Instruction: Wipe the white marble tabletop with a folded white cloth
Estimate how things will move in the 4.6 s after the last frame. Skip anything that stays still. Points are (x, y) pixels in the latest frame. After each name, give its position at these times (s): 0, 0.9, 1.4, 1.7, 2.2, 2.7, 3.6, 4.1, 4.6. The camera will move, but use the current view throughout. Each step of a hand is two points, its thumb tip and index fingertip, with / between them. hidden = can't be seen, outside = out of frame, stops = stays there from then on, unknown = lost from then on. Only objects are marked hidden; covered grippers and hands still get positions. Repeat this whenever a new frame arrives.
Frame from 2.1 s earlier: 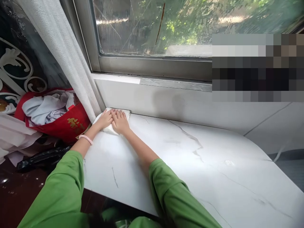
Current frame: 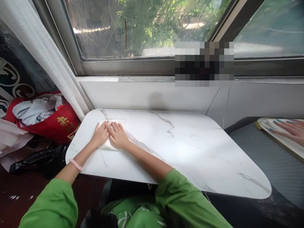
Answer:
folded white cloth: (111, 135) (123, 126) (125, 119) (133, 140) (148, 162) (147, 126) (172, 165) (170, 163) (170, 162)
left hand: (108, 130)/(112, 123) (122, 121)/(125, 116) (124, 115)/(125, 110) (133, 135)/(134, 127) (149, 160)/(151, 147) (148, 123)/(150, 115) (178, 161)/(175, 146) (178, 161)/(175, 146) (176, 160)/(175, 147)
right hand: (110, 134)/(106, 124) (123, 124)/(120, 115) (126, 117)/(122, 111) (136, 138)/(130, 129) (150, 163)/(142, 146) (150, 124)/(145, 115) (179, 163)/(175, 146) stops

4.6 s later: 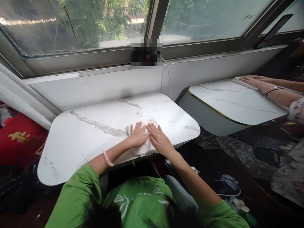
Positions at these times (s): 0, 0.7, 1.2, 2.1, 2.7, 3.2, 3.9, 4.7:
folded white cloth: (144, 139) (143, 108) (180, 130) (157, 99) (175, 130) (171, 126) (152, 121) (143, 118)
left hand: (147, 135)/(145, 126) (144, 105)/(144, 99) (187, 130)/(181, 120) (159, 96)/(157, 92) (182, 129)/(176, 119) (175, 125)/(171, 116) (155, 119)/(151, 111) (144, 113)/(144, 109)
right hand: (151, 135)/(145, 125) (146, 106)/(144, 100) (188, 131)/(181, 120) (161, 97)/(158, 93) (183, 129)/(176, 119) (177, 123)/(170, 114) (155, 116)/(148, 111) (146, 113)/(142, 108)

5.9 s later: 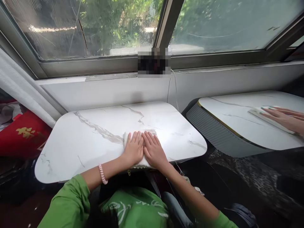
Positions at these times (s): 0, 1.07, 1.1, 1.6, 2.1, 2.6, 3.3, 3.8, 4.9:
folded white cloth: (141, 149) (120, 115) (120, 115) (120, 152) (117, 155) (104, 120) (103, 128) (95, 161) (75, 124)
left hand: (144, 147)/(143, 136) (120, 113)/(120, 108) (120, 114)/(120, 109) (120, 147)/(121, 137) (115, 150)/(115, 139) (103, 116)/(104, 112) (102, 123)/(102, 118) (93, 154)/(95, 143) (75, 120)/(78, 115)
right hand: (146, 146)/(142, 134) (122, 113)/(120, 107) (122, 113)/(120, 108) (122, 148)/(118, 135) (121, 147)/(115, 137) (105, 116)/(104, 111) (104, 123)/(103, 117) (97, 157)/(92, 143) (76, 121)/(78, 114)

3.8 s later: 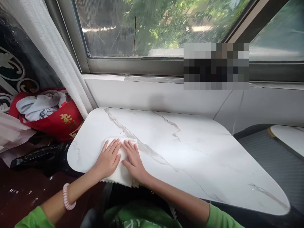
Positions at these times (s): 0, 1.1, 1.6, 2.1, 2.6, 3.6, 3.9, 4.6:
folded white cloth: (121, 162) (104, 117) (90, 153) (90, 145) (105, 117) (113, 155) (114, 155) (119, 117)
left hand: (120, 155)/(123, 143) (104, 114)/(108, 109) (88, 149)/(91, 139) (89, 140)/(91, 132) (104, 112)/(106, 108) (112, 149)/(115, 138) (113, 149)/(116, 138) (118, 112)/(120, 108)
right hand: (123, 159)/(120, 143) (105, 115)/(108, 108) (88, 152)/(91, 138) (89, 143)/(91, 131) (106, 114)/(106, 108) (113, 152)/(113, 139) (114, 153)/(114, 139) (120, 114)/(120, 108)

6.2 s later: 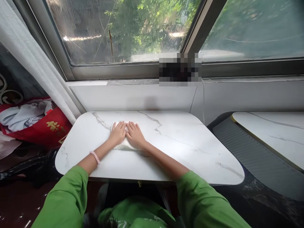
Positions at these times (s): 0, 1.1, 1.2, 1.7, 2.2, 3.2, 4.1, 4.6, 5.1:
folded white cloth: (126, 137) (145, 157) (148, 159) (146, 151) (140, 120) (158, 157) (151, 119) (151, 119) (169, 147)
left hand: (125, 130)/(127, 124) (150, 153)/(148, 140) (152, 156)/(151, 142) (148, 146)/(147, 136) (140, 116)/(141, 111) (162, 154)/(160, 141) (151, 115)/(152, 111) (152, 114)/(152, 110) (175, 144)/(172, 134)
right hand: (127, 131)/(127, 124) (150, 154)/(145, 141) (152, 157)/(147, 142) (149, 146)/(145, 134) (143, 117)/(141, 111) (162, 155)/(159, 141) (154, 116)/(151, 110) (154, 115)/(151, 109) (175, 146)/(169, 133)

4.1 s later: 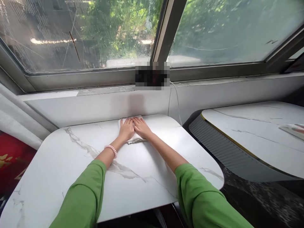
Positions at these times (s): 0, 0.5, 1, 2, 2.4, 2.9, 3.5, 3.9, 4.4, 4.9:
folded white cloth: (133, 130) (133, 129) (154, 162) (144, 128) (179, 164) (192, 171) (170, 134) (167, 126) (185, 154) (187, 169)
left hand: (132, 125)/(133, 120) (133, 124)/(133, 120) (159, 158)/(155, 146) (145, 124)/(145, 119) (187, 162)/(180, 147) (201, 169)/(194, 153) (174, 130)/(170, 122) (170, 122)/(166, 116) (190, 150)/(185, 139) (194, 167)/(190, 154)
right hand: (135, 126)/(132, 120) (135, 125)/(132, 119) (160, 159)/(152, 145) (147, 125)/(144, 118) (187, 161)/(178, 147) (199, 168)/(190, 152) (174, 130)/(167, 122) (171, 123)/(164, 117) (189, 150)/(182, 137) (194, 166)/(188, 149)

